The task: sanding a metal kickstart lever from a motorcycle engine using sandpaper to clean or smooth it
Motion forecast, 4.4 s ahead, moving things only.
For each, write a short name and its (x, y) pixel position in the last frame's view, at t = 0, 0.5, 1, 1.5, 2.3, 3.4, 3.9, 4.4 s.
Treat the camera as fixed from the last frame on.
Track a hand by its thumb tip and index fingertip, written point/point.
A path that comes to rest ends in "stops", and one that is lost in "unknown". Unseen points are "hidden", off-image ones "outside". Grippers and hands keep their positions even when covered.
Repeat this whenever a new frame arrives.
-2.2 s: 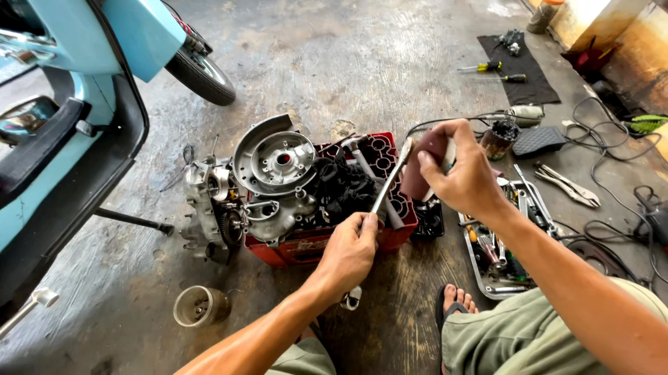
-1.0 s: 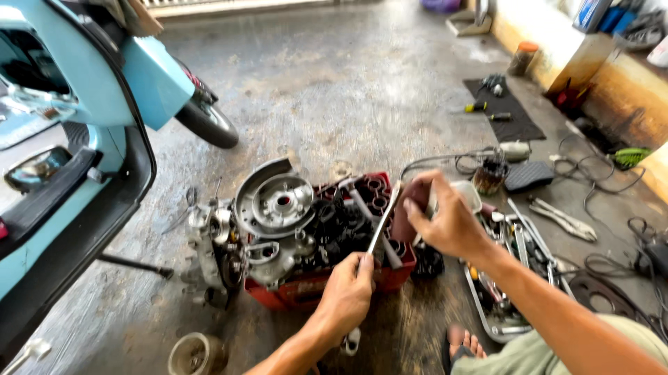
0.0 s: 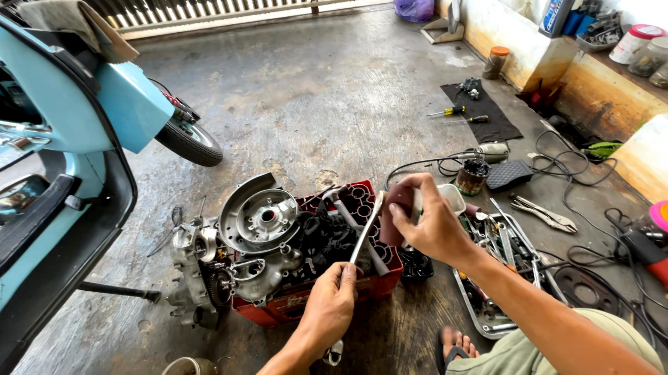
folded reddish-brown sandpaper: (398, 211) (400, 207) (398, 211) (398, 216) (389, 215) (386, 221) (389, 211) (393, 206)
right hand: (392, 211)/(402, 188) (397, 207)/(406, 187) (394, 209)/(400, 192) (391, 217)/(398, 199) (388, 211)/(396, 195) (379, 220)/(384, 200) (387, 204)/(393, 186) (390, 201)/(396, 185)

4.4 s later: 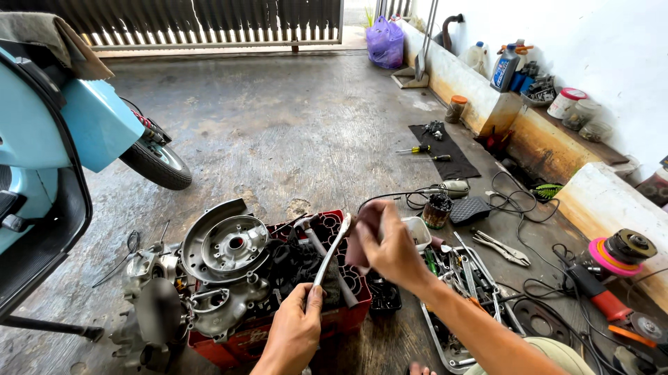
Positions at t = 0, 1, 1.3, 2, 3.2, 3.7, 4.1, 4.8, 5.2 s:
curved metal kickstart lever: (317, 282) (307, 274) (310, 274) (309, 268) (304, 271) (302, 270) (302, 268) (305, 269) (306, 273)
folded reddish-brown sandpaper: (363, 233) (388, 210) (364, 228) (381, 217) (354, 217) (348, 221) (355, 205) stops
left hand: (318, 289)/(323, 302) (312, 284)/(309, 282) stops
right hand: (360, 229)/(366, 214) (379, 219)/(382, 204) (360, 240)/(367, 216) (383, 214)/(397, 192) (354, 244)/(342, 226) (357, 241)/(355, 218) (362, 233)/(362, 205) (357, 240)/(357, 211) (355, 241)/(351, 213)

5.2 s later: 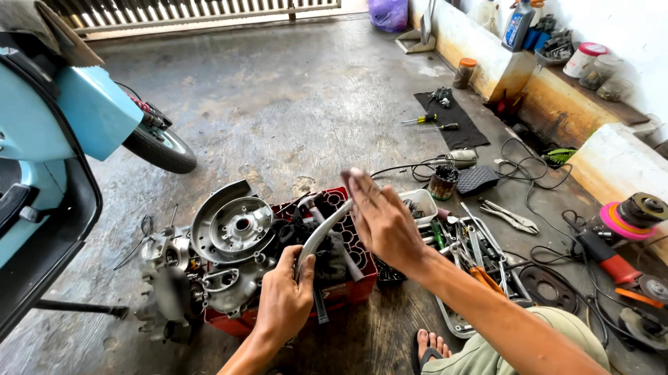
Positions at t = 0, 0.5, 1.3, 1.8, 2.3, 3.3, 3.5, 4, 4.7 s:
curved metal kickstart lever: (308, 249) (305, 244) (304, 247) (305, 249) (306, 249) (305, 246) (308, 246) (320, 245) (329, 252)
folded reddish-brown sandpaper: (350, 183) (352, 177) (335, 199) (330, 202) (344, 196) (343, 183) (344, 175) (347, 174) (337, 192)
left hand: (314, 258)/(311, 253) (310, 255)/(309, 251) (310, 250)/(310, 248) (312, 251)/(313, 251) (313, 255)/(315, 256) (312, 252)/(316, 259) (314, 251)/(320, 261) (320, 249)/(332, 265) (326, 253)/(336, 268)
right hand: (355, 216)/(349, 188) (356, 210)/(355, 181) (358, 210)/(349, 183) (343, 231)/(330, 208) (355, 219)/(329, 205) (352, 213)/(349, 186) (355, 203)/(338, 183) (345, 210)/(345, 174) (347, 216)/(339, 187)

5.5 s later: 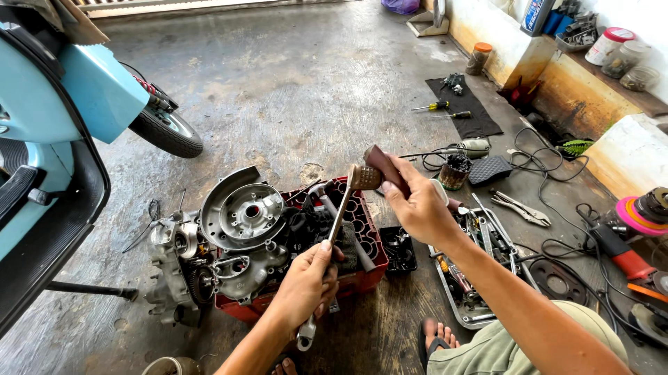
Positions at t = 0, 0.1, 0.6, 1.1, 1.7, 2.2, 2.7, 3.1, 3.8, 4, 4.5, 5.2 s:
folded reddish-brown sandpaper: (384, 168) (380, 168) (404, 167) (367, 179) (378, 179) (392, 181) (411, 163) (420, 155) (368, 203) (366, 218) (374, 200) (382, 191)
left hand: (329, 243)/(340, 262) (327, 242)/(338, 263) (331, 244)/(339, 265) (328, 243)/(339, 265) (325, 250)/(344, 261) (282, 225)/(331, 212) (310, 259)/(319, 244) (324, 258)/(325, 269) (331, 260)/(325, 275) (331, 260)/(322, 272) (328, 261)/(321, 273) (329, 261)/(325, 266)
right hand: (385, 187)/(383, 157) (390, 183)/(382, 159) (388, 188)/(397, 165) (367, 209)/(367, 195) (376, 204)/(365, 196) (387, 199)/(378, 191) (402, 185)/(389, 177) (416, 185)/(398, 173) (371, 218)/(359, 194) (374, 224)/(358, 196) (373, 231)/(357, 200) (374, 227)/(364, 208)

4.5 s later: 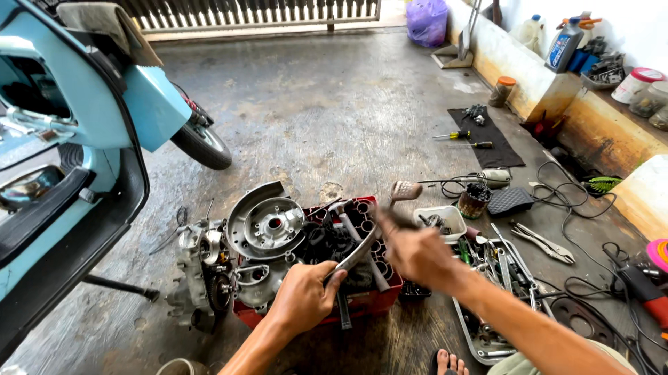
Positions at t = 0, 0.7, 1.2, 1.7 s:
folded reddish-brown sandpaper: (392, 219) (401, 210) (396, 205) (402, 204)
right hand: (390, 249)/(377, 217) (392, 244)/(383, 226) (390, 234)/(381, 208) (395, 234)/(393, 215)

